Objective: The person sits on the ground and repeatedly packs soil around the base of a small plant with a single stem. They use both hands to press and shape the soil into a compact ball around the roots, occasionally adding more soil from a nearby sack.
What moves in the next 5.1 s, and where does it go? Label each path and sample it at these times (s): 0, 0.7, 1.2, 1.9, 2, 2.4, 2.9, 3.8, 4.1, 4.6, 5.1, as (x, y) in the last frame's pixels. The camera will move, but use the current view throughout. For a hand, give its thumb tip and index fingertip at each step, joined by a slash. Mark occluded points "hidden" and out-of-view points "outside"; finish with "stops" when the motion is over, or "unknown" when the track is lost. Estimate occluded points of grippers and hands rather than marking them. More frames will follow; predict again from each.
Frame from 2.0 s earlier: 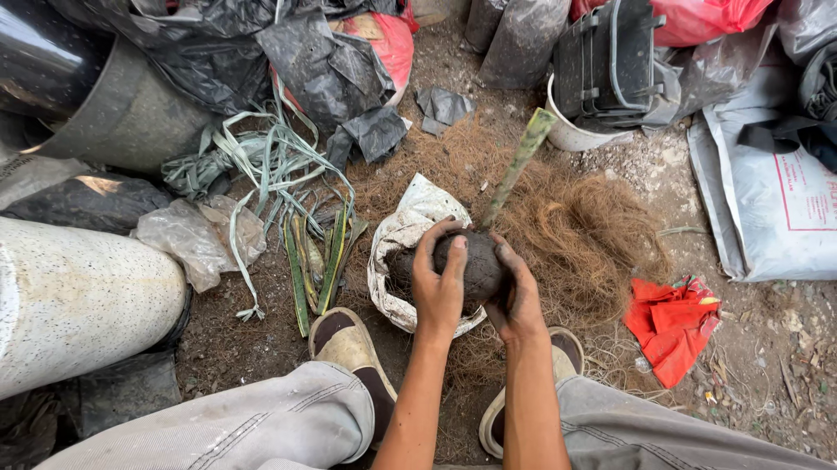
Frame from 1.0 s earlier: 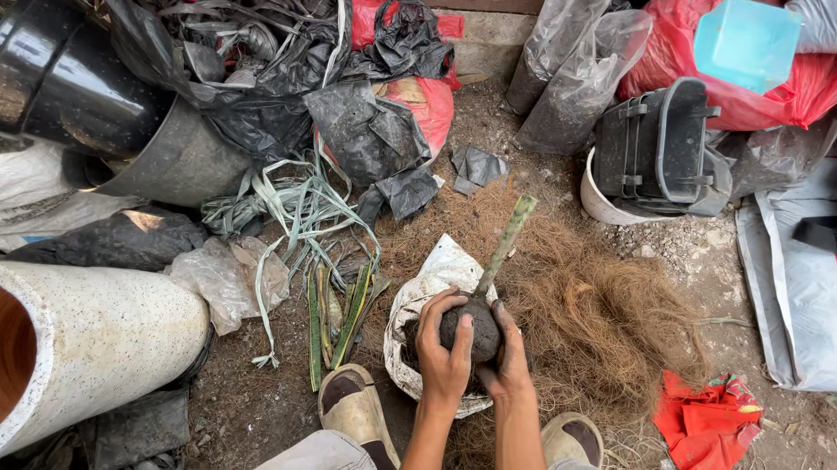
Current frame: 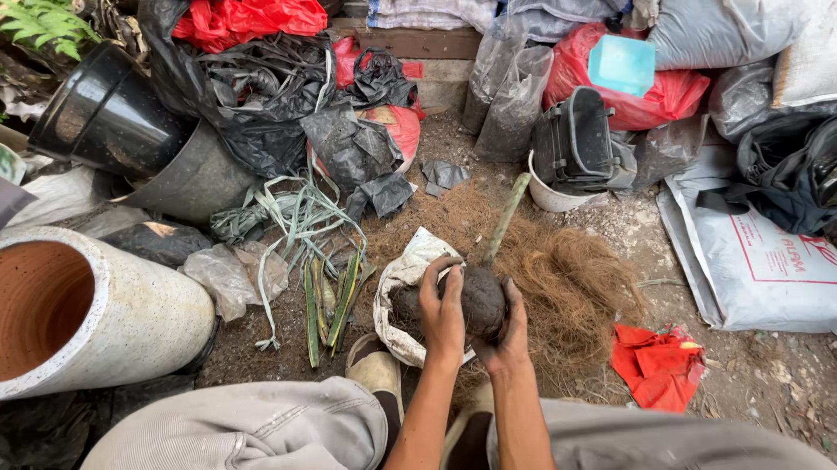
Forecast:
soil ball with plant stem: (476, 302) (463, 293) (453, 291) (448, 297) (453, 296) (447, 290) (456, 302) (460, 291) (448, 288) (424, 275) (407, 268)
left hand: (455, 272)/(457, 265) (457, 276)/(450, 260) (452, 282)/(438, 264) (421, 278)/(432, 260) (429, 277)/(440, 261) (437, 275)/(439, 264) (447, 285)/(446, 269) (435, 266)/(432, 248) (434, 267)/(438, 252) (392, 253)/(407, 249) (367, 253)/(385, 237)
right hand: (511, 285)/(481, 276) (490, 273)/(463, 268) (475, 273)/(453, 271) (488, 277)/(457, 273) (488, 271)/(456, 270) (473, 272)/(449, 269) (480, 275)/(457, 278) (491, 271)/(461, 267) (485, 274)/(464, 268) (493, 257)/(468, 245) (461, 302)/(481, 274)

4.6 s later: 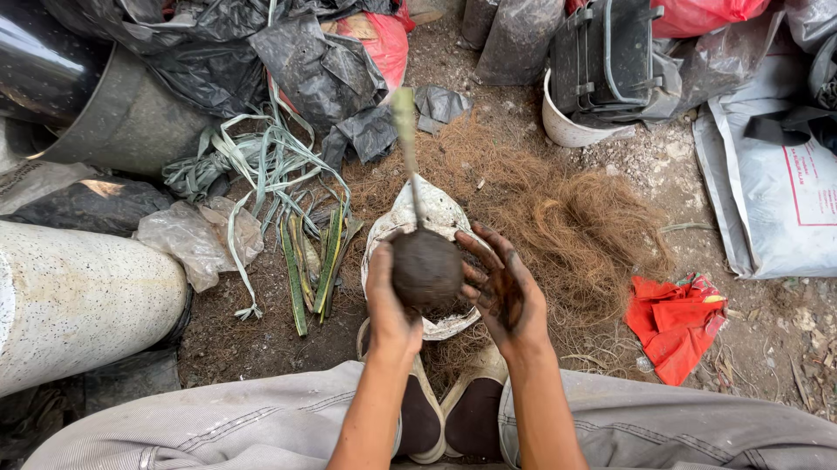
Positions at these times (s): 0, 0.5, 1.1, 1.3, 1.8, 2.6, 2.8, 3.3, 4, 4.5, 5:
soil ball with plant stem: (425, 270) (404, 264) (421, 267) (424, 269) (423, 269) (388, 277) (393, 278) (398, 278) (399, 277) (403, 278) (406, 276)
small clump of dark soil: hidden hidden (498, 289) (501, 290) (520, 272) (460, 262) (466, 269) (468, 280) (449, 273) (458, 273) (457, 274)
left hand: (384, 248)/(402, 236) (352, 250)/(374, 224) (370, 254)/(398, 234) (374, 256)/(398, 234) (371, 259)/(399, 237) (339, 269)/(366, 248) (343, 271)/(370, 251) (350, 269)/(374, 250) (352, 270)/(374, 254) (357, 271)/(380, 254) (361, 271)/(381, 255)
right hand: (512, 254)/(479, 232) (468, 285)/(490, 253) (491, 311)/(513, 282) (490, 305)/(522, 290) (502, 282)/(544, 256) (455, 260)/(464, 247) (493, 252)/(465, 243) (511, 239)/(464, 265) (464, 244)/(467, 245) (490, 245)/(463, 265) (476, 241)/(452, 257)

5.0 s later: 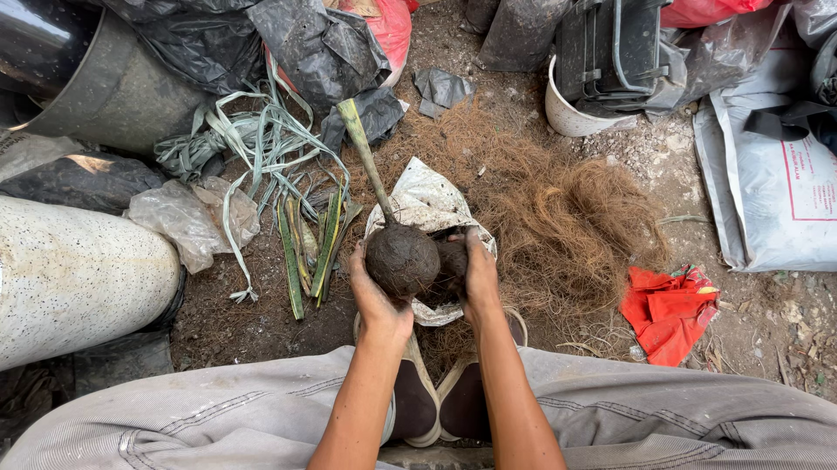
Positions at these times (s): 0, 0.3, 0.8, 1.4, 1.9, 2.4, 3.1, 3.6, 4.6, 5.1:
small clump of dark soil: (452, 260) (461, 258) (455, 250) (476, 261) (458, 247) (479, 258) (457, 249) stops
right hand: (472, 227)/(448, 243) (493, 228)/(459, 242) (446, 245)/(451, 237) (517, 226)/(478, 244) (483, 226)/(460, 224) (518, 223)/(473, 241) (483, 227)/(457, 231) (470, 227)/(457, 234) (445, 258)/(467, 238) (445, 261)/(460, 247)

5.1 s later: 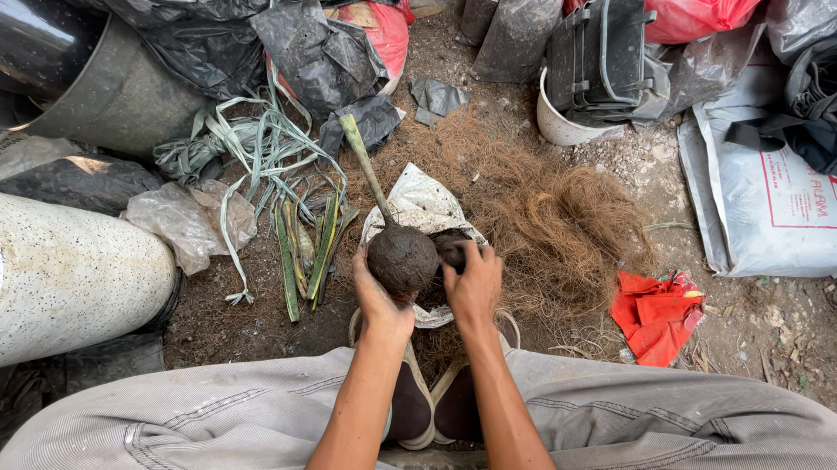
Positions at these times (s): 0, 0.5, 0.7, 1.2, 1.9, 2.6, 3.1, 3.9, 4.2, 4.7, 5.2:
soil ball with plant stem: (402, 260) (405, 260) (407, 260) (407, 258) (412, 260) (410, 259) (406, 260) (391, 257) (395, 259) (403, 260) (419, 264)
small clump of dark soil: (452, 251) (452, 248) (452, 248) (454, 256) (454, 250) (454, 250) (466, 251) (460, 268) (453, 252) (480, 240) (434, 256)
left hand: (358, 255)/(380, 243) (361, 251)/(387, 237) (361, 251)/(388, 238) (364, 252)/(389, 239) (368, 252)/(392, 237) (364, 252)/(390, 239) (361, 251)/(387, 236) (347, 253)/(374, 238) (351, 254)/(375, 239) (359, 247)/(381, 235) (376, 245)/(392, 232)
right hand: (445, 264)/(459, 250) (436, 283)/(443, 257) (447, 269)/(455, 251) (448, 268)/(464, 249) (457, 284)/(459, 261) (471, 295)/(460, 259) (462, 250)/(470, 235) (467, 255)/(456, 256) (469, 240)/(464, 239) (478, 228)/(483, 220) (427, 272)/(431, 240)

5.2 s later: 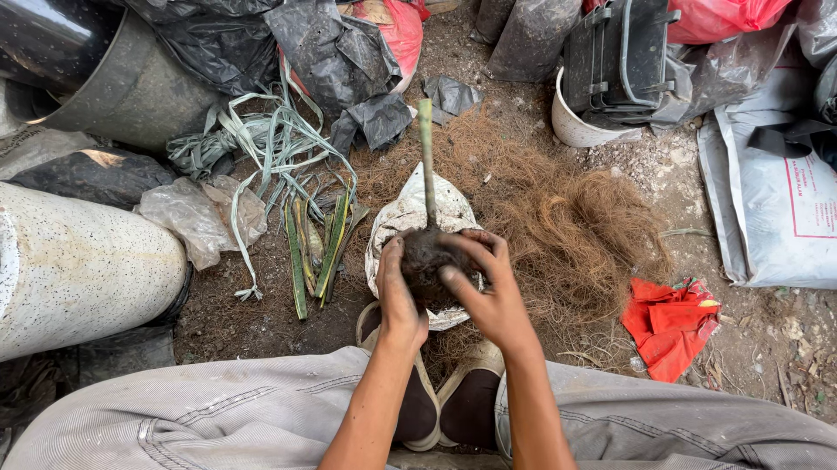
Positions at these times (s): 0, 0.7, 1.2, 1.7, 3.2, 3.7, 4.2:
soil ball with plant stem: (435, 266) (466, 258) (465, 264) (466, 270) (467, 265) (460, 267) (458, 260)
left hand: (393, 246)/(408, 233) (486, 271)/(440, 220) (455, 257)/(442, 225) (459, 265)/(448, 227) (460, 250)/(448, 229) (455, 248)/(446, 232) (444, 243)/(438, 224)
right hand: (444, 275)/(448, 242) (479, 272)/(480, 235) (489, 253)/(479, 231) (482, 262)/(479, 239) (493, 248)/(482, 233) (471, 262)/(475, 234) (458, 273)/(483, 231)

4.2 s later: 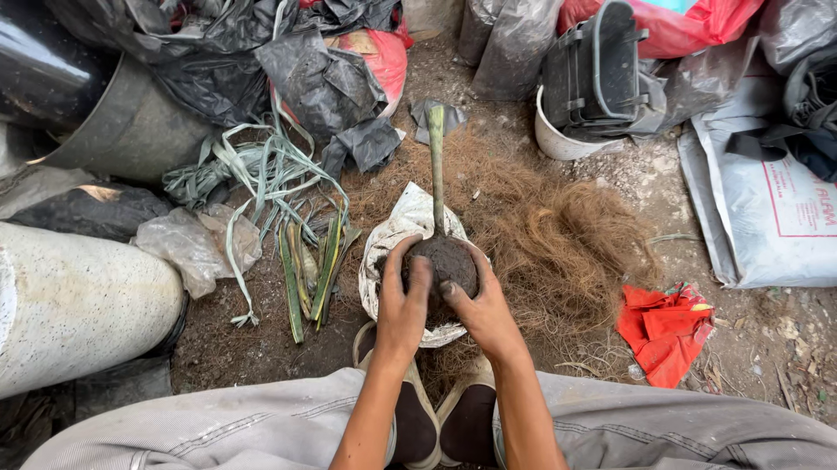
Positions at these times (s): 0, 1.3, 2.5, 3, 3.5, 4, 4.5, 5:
soil ball with plant stem: (439, 274) (450, 283) (468, 295) (455, 289) (440, 284) (444, 284) (426, 283) (433, 286)
left hand: (423, 259)/(418, 239) (410, 273)/(432, 246) (465, 279)/(478, 257) (436, 297)/(434, 255) (388, 275)/(395, 236) (437, 271)/(432, 248) (411, 285)/(404, 247) (446, 296)/(427, 260)
right hand: (440, 286)/(464, 244) (497, 266)/(458, 261) (509, 271)/(471, 260) (497, 265)/(461, 242) (466, 273)/(465, 248) (475, 267)/(462, 242) (464, 278)/(449, 241) (459, 282)/(449, 248)

